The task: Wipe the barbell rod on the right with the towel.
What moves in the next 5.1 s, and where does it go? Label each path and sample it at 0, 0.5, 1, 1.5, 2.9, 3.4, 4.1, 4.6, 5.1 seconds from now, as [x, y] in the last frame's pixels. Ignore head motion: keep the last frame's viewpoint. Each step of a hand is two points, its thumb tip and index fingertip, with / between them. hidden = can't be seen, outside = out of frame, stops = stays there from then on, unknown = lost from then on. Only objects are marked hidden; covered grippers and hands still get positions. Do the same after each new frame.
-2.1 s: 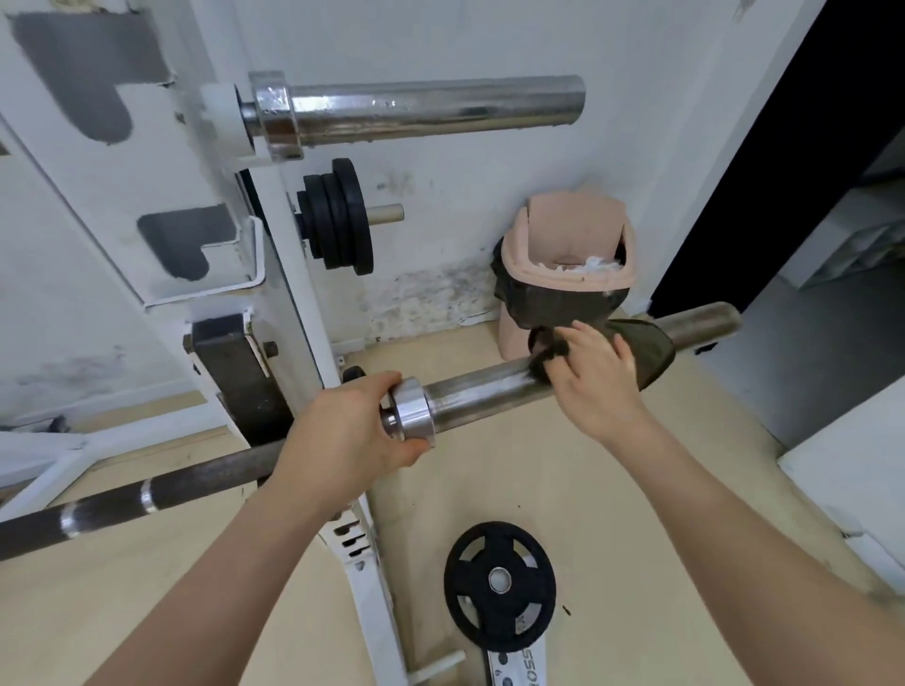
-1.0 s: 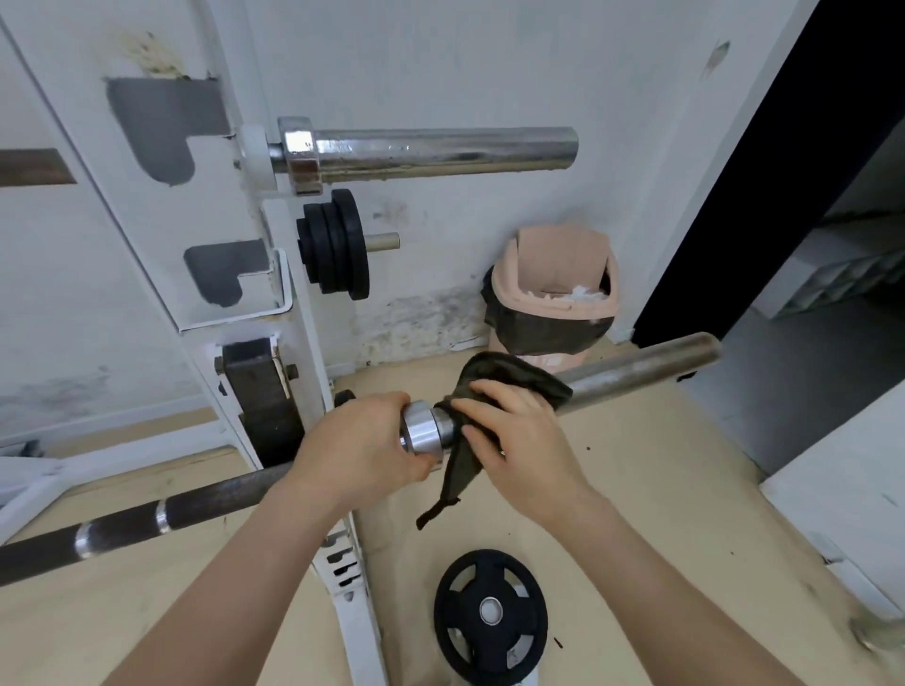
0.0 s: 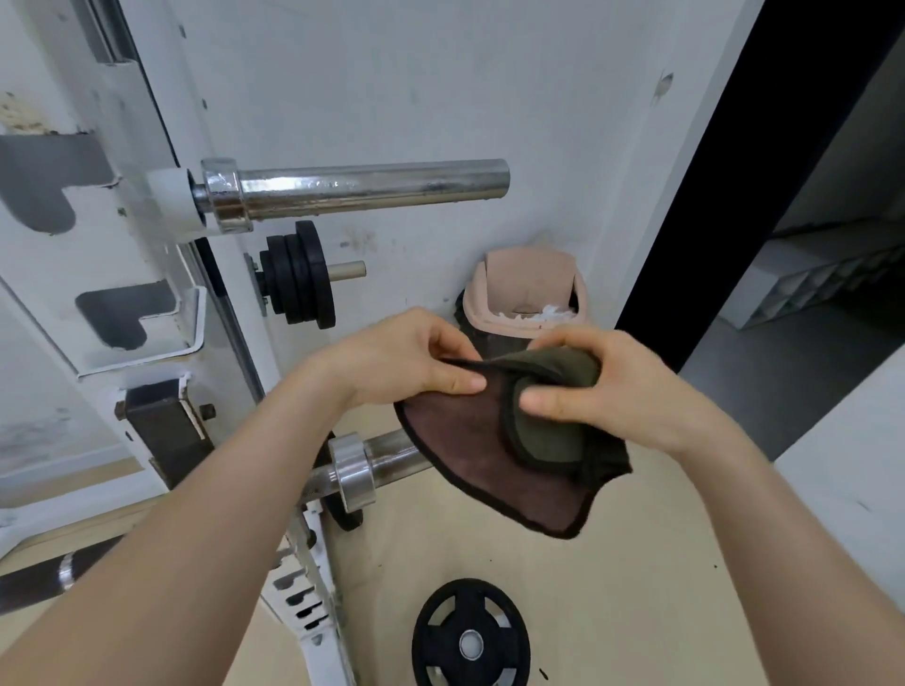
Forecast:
dark olive and brown towel: [512, 431] [451, 436] [409, 465] [513, 422] [483, 438] [494, 425] [597, 396] [625, 392] [490, 444]
left hand: [486, 384]/[491, 382] [391, 408]/[420, 401] [343, 435]/[376, 386] [409, 499]/[374, 416] [418, 480]/[404, 432] [397, 484]/[387, 409] [431, 449]/[429, 426] [437, 453]/[437, 432] [441, 449]/[439, 424]
right hand: [519, 397]/[525, 370] [456, 503]/[437, 472] [405, 447]/[411, 450] [502, 379]/[509, 408] [484, 401]/[493, 407] [415, 472]/[406, 416] [549, 419]/[545, 387] [597, 403]/[638, 336] [507, 409]/[493, 396]

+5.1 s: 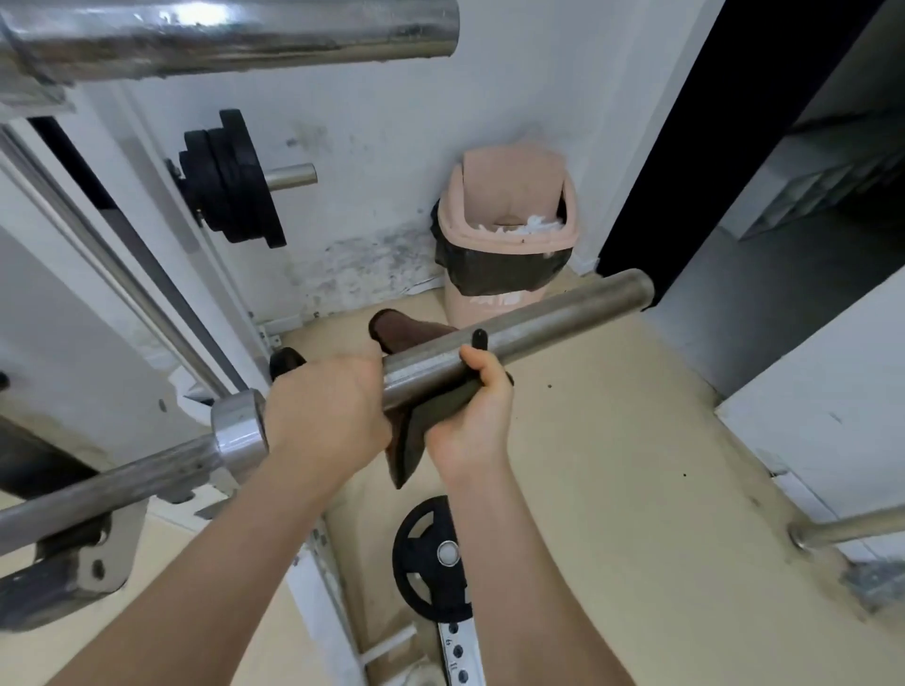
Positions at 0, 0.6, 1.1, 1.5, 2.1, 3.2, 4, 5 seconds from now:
dark olive and brown towel: [431, 396] [405, 384] [249, 542] [238, 396] [306, 444] [293, 386] [318, 412] [301, 410]
left hand: [371, 403]/[365, 374] [379, 418]/[378, 342] [249, 472]/[246, 378] [218, 441]/[210, 377] [260, 479]/[189, 348] [259, 446]/[249, 391] [248, 440]/[237, 387] [259, 476]/[241, 415]
right hand: [451, 353]/[437, 336] [465, 325]/[407, 323] [267, 478]/[248, 465] [169, 426]/[196, 400] [224, 368]/[245, 408] [240, 445]/[250, 400] [246, 399]/[262, 411] [285, 421]/[274, 394]

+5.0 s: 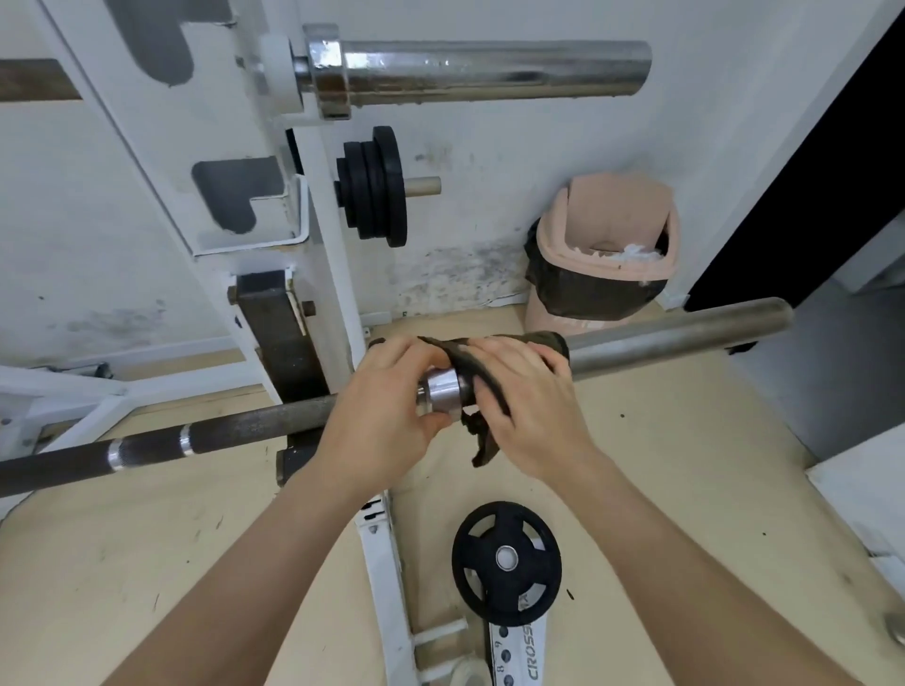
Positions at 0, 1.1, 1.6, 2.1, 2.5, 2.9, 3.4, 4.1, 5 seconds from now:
dark olive and brown towel: [488, 371] [720, 315] [626, 364] [562, 382] [504, 398] [438, 417] [456, 350] [521, 357] [198, 484]
left hand: [454, 415]/[449, 365] [577, 386]/[542, 359] [577, 328]/[546, 335] [566, 329]/[548, 329] [474, 387]/[454, 330] [448, 343]/[437, 362] [439, 357]/[430, 374] [438, 341]/[430, 369] [66, 507]/[88, 428]
right hand: [480, 375]/[463, 355] [784, 302]/[789, 311] [729, 342]/[687, 329] unknown

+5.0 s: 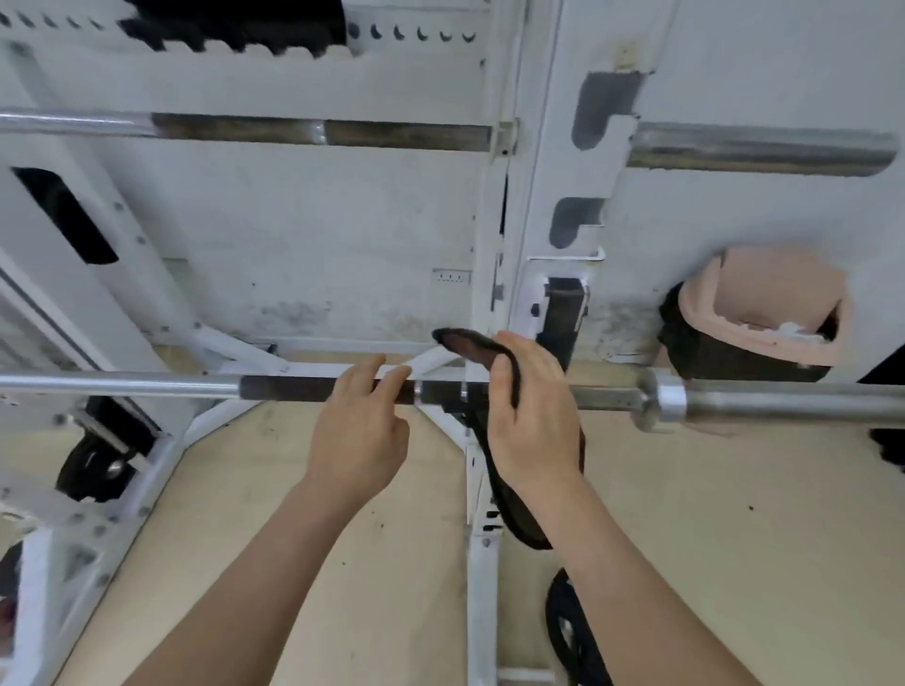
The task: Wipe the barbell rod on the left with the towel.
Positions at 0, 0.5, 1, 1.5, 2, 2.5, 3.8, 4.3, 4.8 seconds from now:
dark olive and brown towel: [502, 417] [292, 423] [30, 409] outside outside outside outside outside outside
left hand: [384, 418]/[401, 368] [199, 427]/[219, 383] outside outside outside outside outside outside outside
right hand: [506, 354]/[493, 342] [243, 376]/[269, 391] outside outside outside outside outside outside outside

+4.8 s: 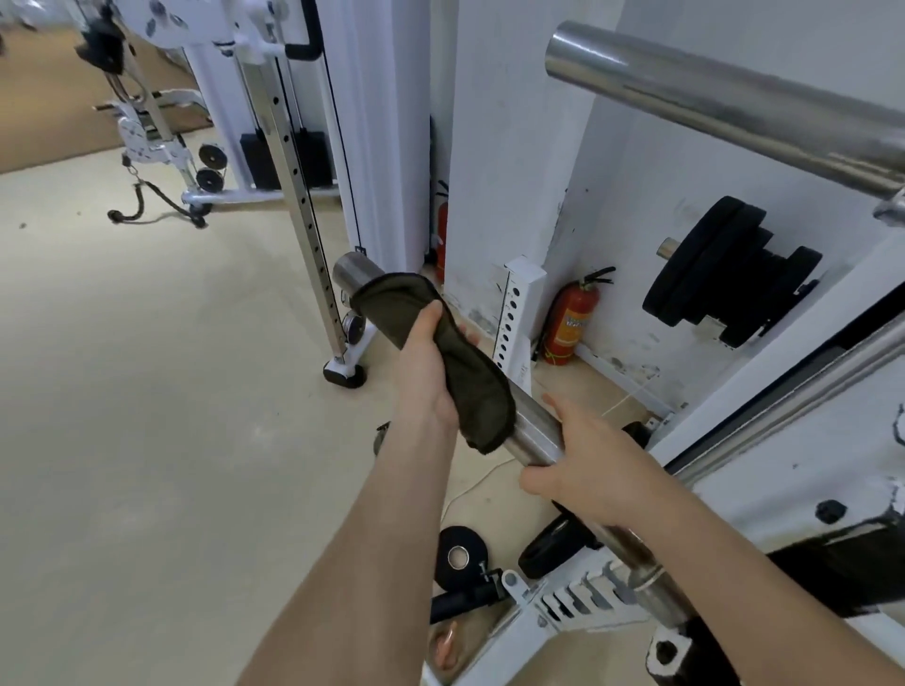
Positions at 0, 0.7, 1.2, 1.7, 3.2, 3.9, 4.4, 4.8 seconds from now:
dark olive and brown towel: [450, 356] [504, 418] [522, 424] [532, 444] [501, 383] [531, 465] [523, 460] [524, 432]
left hand: [453, 304]/[462, 321] [484, 418]/[423, 408] [588, 449]/[586, 432] [663, 489]/[629, 501] [507, 354]/[536, 359] [556, 496]/[502, 420] [624, 473]/[598, 472] [635, 475]/[619, 489]
right hand: [518, 470]/[536, 406] [596, 407]/[573, 402] [608, 569]/[631, 437] [651, 550]/[676, 434] [544, 486]/[614, 370] [600, 434]/[594, 437] [611, 548]/[628, 426] [594, 550]/[650, 418]

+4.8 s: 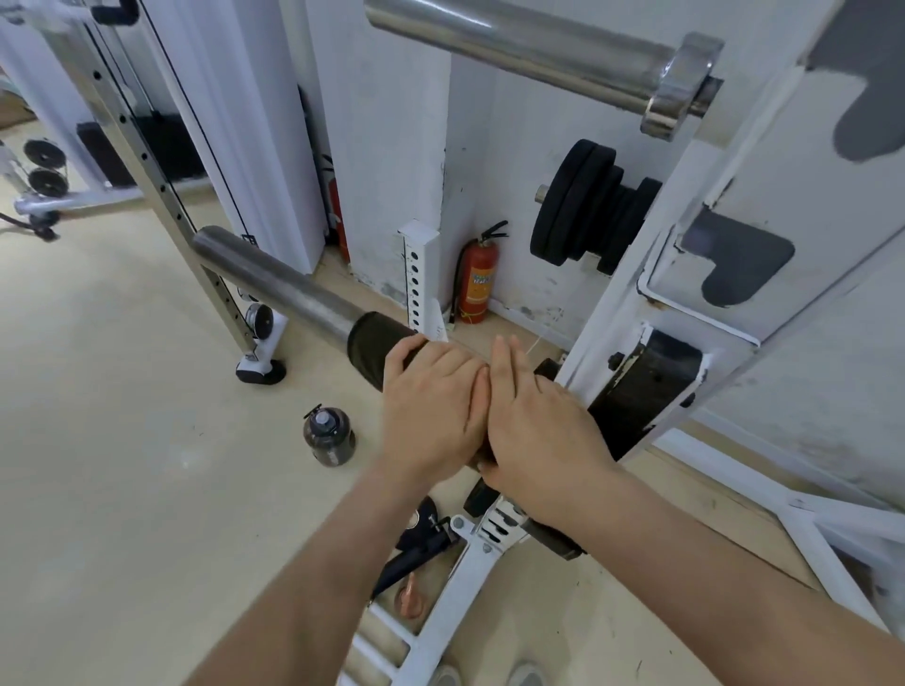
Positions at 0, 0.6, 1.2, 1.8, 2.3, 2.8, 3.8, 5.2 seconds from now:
dark olive and brown towel: [396, 361] [265, 290] [406, 372] [585, 436] [561, 410] [508, 534] [501, 418] [499, 413]
left hand: [490, 374]/[487, 392] [238, 230]/[214, 221] [367, 332]/[403, 347] [576, 403]/[560, 426] [567, 434]/[572, 461] [490, 453]/[509, 442] [553, 355]/[547, 346] [513, 381]/[513, 394]
right hand: [471, 446]/[496, 325] [401, 399]/[438, 375] [434, 356]/[426, 329] [615, 511]/[653, 521] [605, 513]/[649, 532] [613, 503]/[647, 537] [610, 510]/[643, 545] [616, 503]/[635, 526]

